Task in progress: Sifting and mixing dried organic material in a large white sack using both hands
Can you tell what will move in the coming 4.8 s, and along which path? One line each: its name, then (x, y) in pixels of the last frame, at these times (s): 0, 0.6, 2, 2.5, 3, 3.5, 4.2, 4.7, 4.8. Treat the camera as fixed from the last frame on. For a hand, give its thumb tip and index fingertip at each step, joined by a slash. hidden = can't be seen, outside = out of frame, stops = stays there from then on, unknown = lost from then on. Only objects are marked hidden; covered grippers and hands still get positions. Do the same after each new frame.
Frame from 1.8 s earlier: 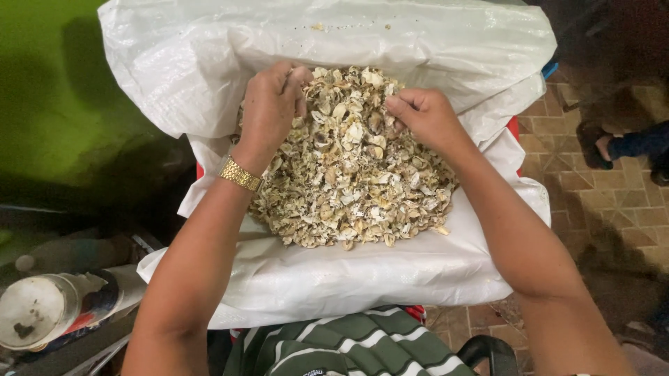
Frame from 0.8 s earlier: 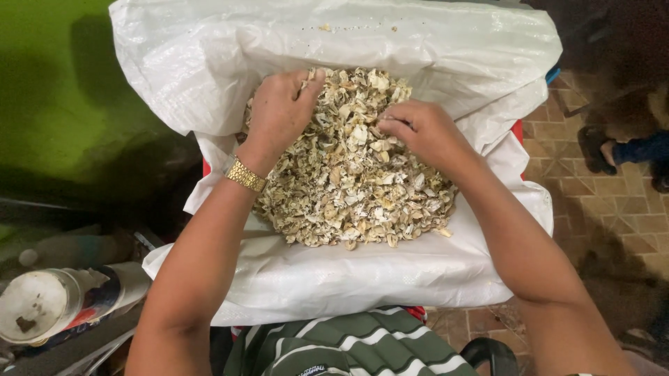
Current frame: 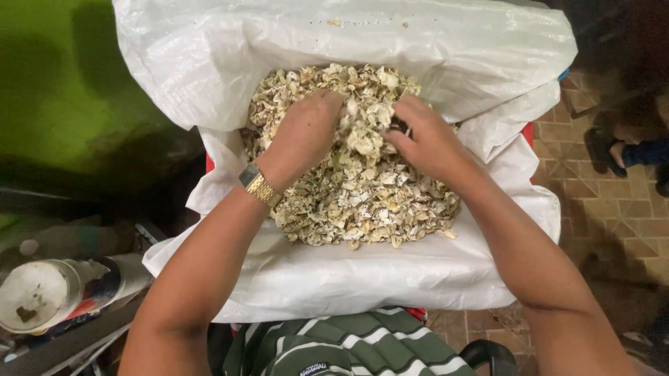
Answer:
pile of dried beige flakes: (355, 159) (355, 159) (349, 160) (357, 161) (368, 160) stops
left hand: (337, 119)/(336, 122) (331, 103)/(333, 102) (303, 61)/(305, 92) (297, 69)/(307, 80) (383, 140)/(374, 116) (360, 115)/(356, 123) (342, 104)/(336, 93) (326, 80)/(318, 106) (325, 81)/(319, 108)
right hand: (386, 134)/(385, 124) (388, 140)/(372, 129) (382, 124)/(379, 132) (379, 132)/(374, 129) (385, 125)/(377, 129) (393, 121)/(376, 111) (422, 128)/(389, 99) (409, 122)/(408, 127) (419, 150)/(433, 158)

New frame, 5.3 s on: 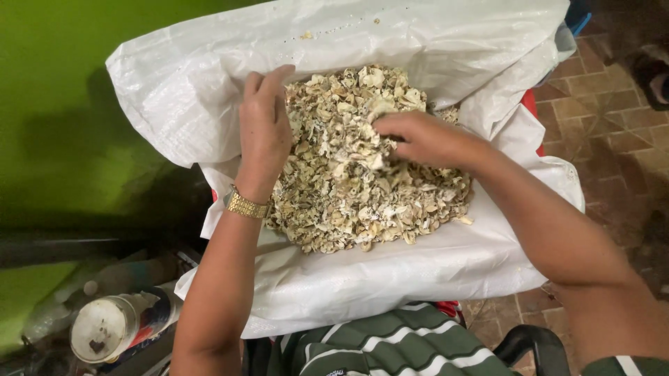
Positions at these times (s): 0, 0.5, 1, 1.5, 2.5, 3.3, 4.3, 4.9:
pile of dried beige flakes: (364, 164) (359, 160) (360, 158) (356, 159) (352, 160) (359, 166) (358, 164) (350, 163)
left hand: (275, 97)/(290, 70) (264, 80)/(277, 74) (296, 88)/(296, 111) (297, 91)/(295, 123) (311, 110)/(305, 127) (325, 123)/(324, 109) (341, 106)/(355, 131) (329, 107)/(322, 131)
right hand: (393, 151)/(399, 152) (393, 117)/(402, 125) (354, 245)/(312, 228) (378, 149)/(365, 158) (363, 172)/(345, 158) (335, 102)/(332, 92) (345, 116)/(354, 112) (342, 116)/(336, 96)

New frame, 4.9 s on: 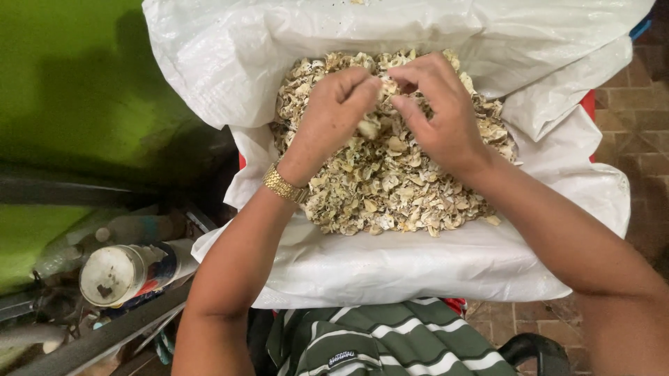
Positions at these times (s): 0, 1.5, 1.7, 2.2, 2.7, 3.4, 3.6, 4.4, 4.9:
left hand: (378, 84)/(368, 109) (332, 63)/(344, 62) (331, 46)/(348, 71) (375, 90)/(373, 89) (392, 90)/(384, 92) (389, 87)/(384, 92) (355, 74)/(369, 71) (357, 75)/(367, 66) (389, 83)/(364, 110)
right hand: (393, 95)/(390, 73) (380, 122)/(369, 111) (349, 166)/(351, 169) (391, 108)/(393, 121) (404, 94)/(384, 99) (399, 102)/(382, 114) (380, 138)/(374, 147) (384, 125)/(387, 135) (407, 94)/(412, 115)

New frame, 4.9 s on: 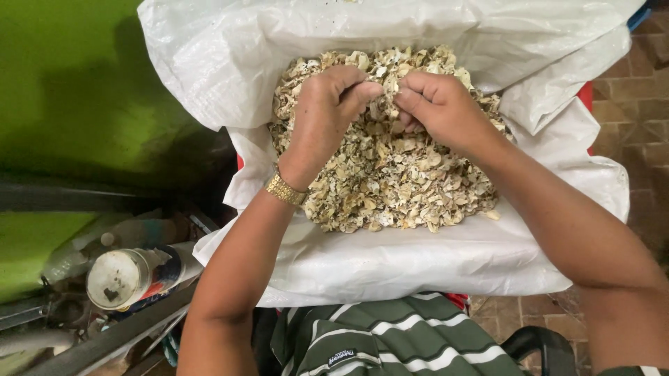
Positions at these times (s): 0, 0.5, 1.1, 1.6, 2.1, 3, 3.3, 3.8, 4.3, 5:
left hand: (381, 82)/(358, 110) (384, 80)/(377, 93) (356, 85)/(369, 59) (357, 68)/(344, 103) (350, 75)/(352, 94) (359, 65)/(333, 105) (362, 81)/(339, 126) (383, 120)/(379, 95) (379, 118)/(365, 76) (379, 136)/(384, 127)
right hand: (400, 93)/(406, 113) (394, 107)/(385, 122) (375, 200)/(343, 198) (391, 129)/(390, 138) (392, 116)/(373, 106) (410, 97)/(411, 107) (429, 102)/(404, 109) (422, 96)/(406, 68) (439, 121)/(443, 102) (443, 94)/(433, 90)

